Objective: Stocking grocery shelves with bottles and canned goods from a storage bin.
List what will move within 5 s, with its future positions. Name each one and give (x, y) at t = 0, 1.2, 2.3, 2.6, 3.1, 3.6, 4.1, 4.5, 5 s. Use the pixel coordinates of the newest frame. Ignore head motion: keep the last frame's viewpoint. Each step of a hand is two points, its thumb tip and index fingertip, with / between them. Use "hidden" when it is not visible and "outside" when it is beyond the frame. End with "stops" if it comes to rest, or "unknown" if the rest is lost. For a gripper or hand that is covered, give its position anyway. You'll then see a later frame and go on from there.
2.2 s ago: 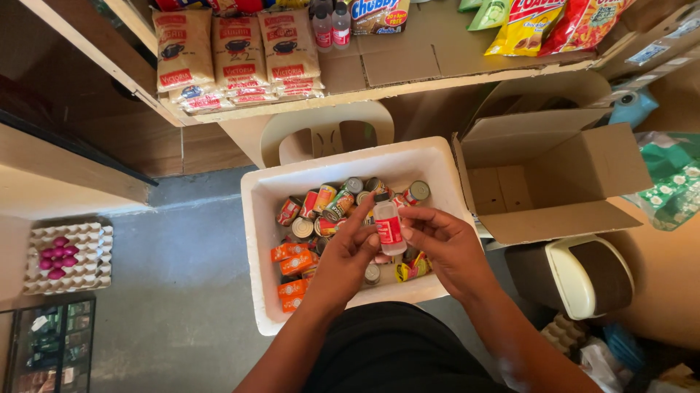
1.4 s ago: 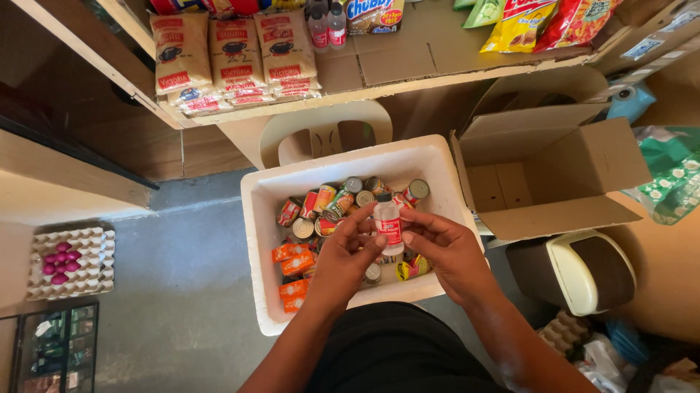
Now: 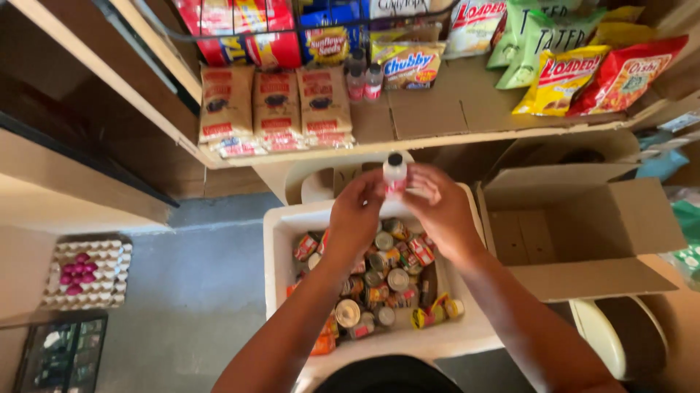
small clear bottle with red label and black cap: (395, 177) (359, 88) hidden hidden hidden (354, 96) stops
small clear bottle with red label and black cap: (363, 326) (363, 326) (361, 315) (365, 320) (361, 293) (395, 277) (414, 289) (423, 302) (430, 306)
left hand: (386, 192)/(386, 177) (378, 127)/(364, 99) (359, 322)/(357, 305) (354, 326)/(360, 308) (369, 309)/(366, 285) (399, 288)/(396, 264) (406, 296)/(399, 263) (411, 306)/(408, 268) (424, 318)/(419, 271)
right hand: (399, 197)/(402, 171) (370, 111)/(366, 97) (373, 329)/(370, 310) (378, 328)/(375, 324) (369, 295)/(371, 291) (404, 256)/(396, 250) (426, 281)/(417, 257) (438, 288)/(428, 265) (444, 299)/(439, 268)

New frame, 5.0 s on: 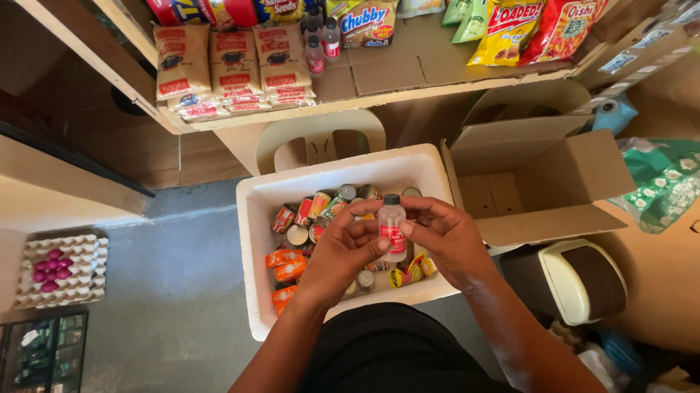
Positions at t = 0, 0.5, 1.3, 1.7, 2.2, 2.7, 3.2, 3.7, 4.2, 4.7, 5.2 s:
small clear bottle with red label and black cap: (392, 228) (389, 225) (385, 221) (386, 219) (382, 216) (374, 206) (368, 198) (372, 138) (331, 45) (328, 45) (324, 46)
left hand: (388, 244)/(382, 205) (388, 242)/(380, 202) (380, 233)/(379, 204) (380, 230)/(381, 209) (375, 224)/(378, 206) (366, 217)/(370, 202) (360, 205)/(368, 195) (362, 154)/(365, 140) (335, 77)/(320, 43) (340, 73)/(325, 63) (346, 73)/(338, 52)
right hand: (407, 229)/(401, 203) (407, 233)/(401, 201) (400, 232)/(396, 200) (400, 233)/(399, 200) (396, 229)/(394, 199) (390, 227)/(387, 191) (384, 212)/(378, 183) (377, 160)/(370, 140) (333, 66)/(328, 40) (341, 67)/(333, 41) (342, 67)/(336, 55)

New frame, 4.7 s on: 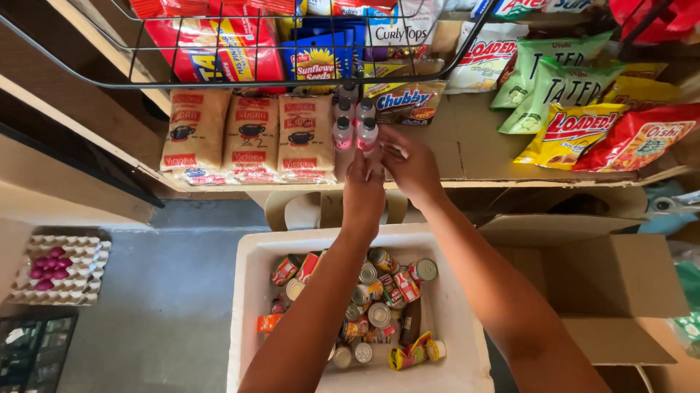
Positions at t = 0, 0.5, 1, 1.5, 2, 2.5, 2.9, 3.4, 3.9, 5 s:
small clear bottle with red label and black cap: (382, 334) (382, 334) (382, 334) (382, 334) (382, 334) (384, 331) (383, 308) (380, 325) (378, 326) (383, 333)
left hand: (376, 164)/(361, 145) (383, 166)/(377, 136) (371, 240)/(378, 222) (355, 319)/(360, 311) (370, 344)/(375, 327) (386, 336)/(376, 321) (372, 320)/(382, 318) (364, 354)/(370, 332) (358, 366)/(366, 332) (369, 384)/(363, 314)
right hand: (379, 157)/(375, 127) (380, 152)/(374, 136) (389, 233)/(384, 218) (381, 313)/(376, 306) (387, 324)/(388, 316) (388, 321)/(387, 312) (391, 309)/(390, 287) (385, 330)/(384, 296) (388, 352)/(388, 308) (397, 342)/(389, 312)

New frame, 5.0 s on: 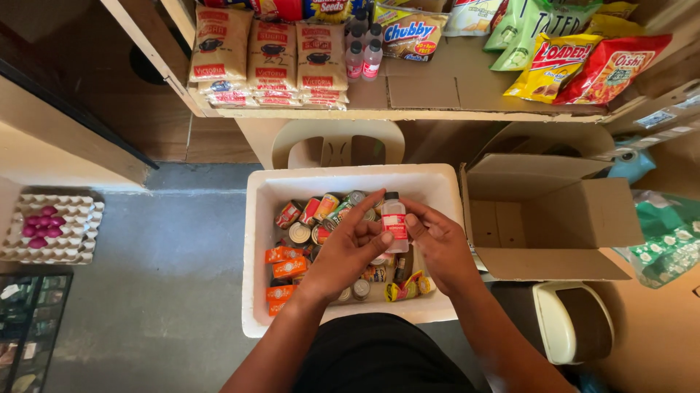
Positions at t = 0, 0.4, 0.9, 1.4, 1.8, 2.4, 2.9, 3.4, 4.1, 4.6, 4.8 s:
small clear bottle with red label and black cap: (394, 223) (392, 224) (389, 219) (393, 218) (393, 216) (390, 206) (389, 119) (376, 71) (368, 75) stops
left hand: (390, 238)/(381, 193) (394, 254)/(382, 193) (395, 254)/(382, 190) (399, 252)/(388, 191) (398, 249)/(390, 194) (382, 225)/(383, 188) (378, 136)/(376, 121) (375, 114)/(365, 75) (379, 144)/(374, 117) (289, 216)/(293, 208) (285, 233)/(289, 225)
right hand: (409, 219)/(400, 202) (409, 218)/(397, 204) (410, 218)/(396, 203) (411, 218)/(400, 198) (412, 218)/(399, 197) (406, 207)/(394, 189) (398, 122)/(393, 106) (380, 78)/(381, 58) (390, 124)/(390, 108) (383, 237)/(378, 234) (355, 251)/(349, 248)

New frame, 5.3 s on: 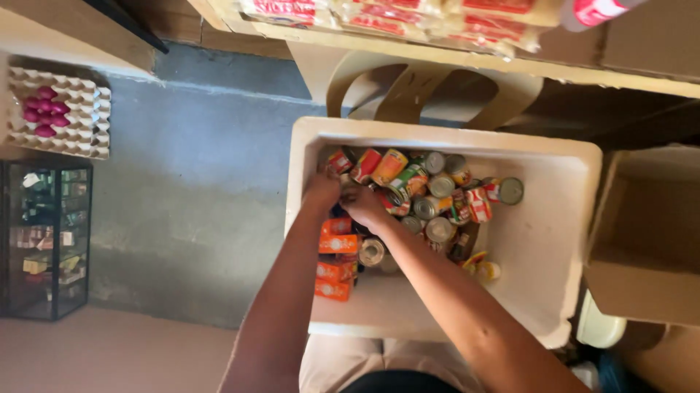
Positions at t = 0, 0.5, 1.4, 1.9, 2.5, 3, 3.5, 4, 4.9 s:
small clear bottle with red label and black cap: hidden hidden (427, 228) (527, 305) (532, 318) (560, 338) (583, 364) (576, 377) outside
left hand: (335, 174)/(336, 176) (335, 171)/(332, 174) (415, 235)/(420, 206) (528, 334)/(536, 265) (539, 355)/(540, 269) (565, 386)/(578, 297) outside/(657, 360) outside/(661, 380) outside
right hand: (340, 202)/(336, 196) (321, 186)/(319, 181) (441, 250)/(426, 215) (542, 315)/(546, 250) (544, 342)/(555, 269) (563, 357)/(584, 285) (590, 359)/(592, 285) (579, 380)/(588, 291) outside/(595, 340)

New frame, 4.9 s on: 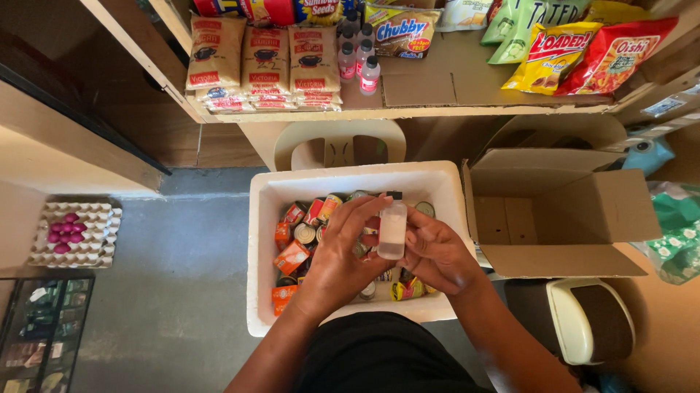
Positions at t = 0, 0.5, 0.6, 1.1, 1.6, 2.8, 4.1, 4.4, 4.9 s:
small clear bottle with red label and black cap: (392, 227) (388, 212) (384, 210) (375, 165) (361, 100) (353, 81) stops
red and yellow labelled can: hidden hidden hidden hidden hidden hidden (330, 242) (325, 236) (349, 207)
left hand: (393, 255)/(386, 200) (387, 239)/(379, 199) (384, 233)/(377, 200) (363, 167)/(357, 152) (350, 125)/(350, 97) (357, 116)/(347, 88) (328, 234)/(317, 225) (344, 233)/(333, 219) (348, 223)/(338, 212)
right hand: (408, 233)/(382, 204) (385, 232)/(392, 191) (382, 233)/(387, 194) (376, 178)/(379, 147) (356, 107)/(367, 90) (361, 105)/(360, 92) (356, 239)/(353, 234) (356, 252)/(354, 241) (368, 204)/(366, 195)

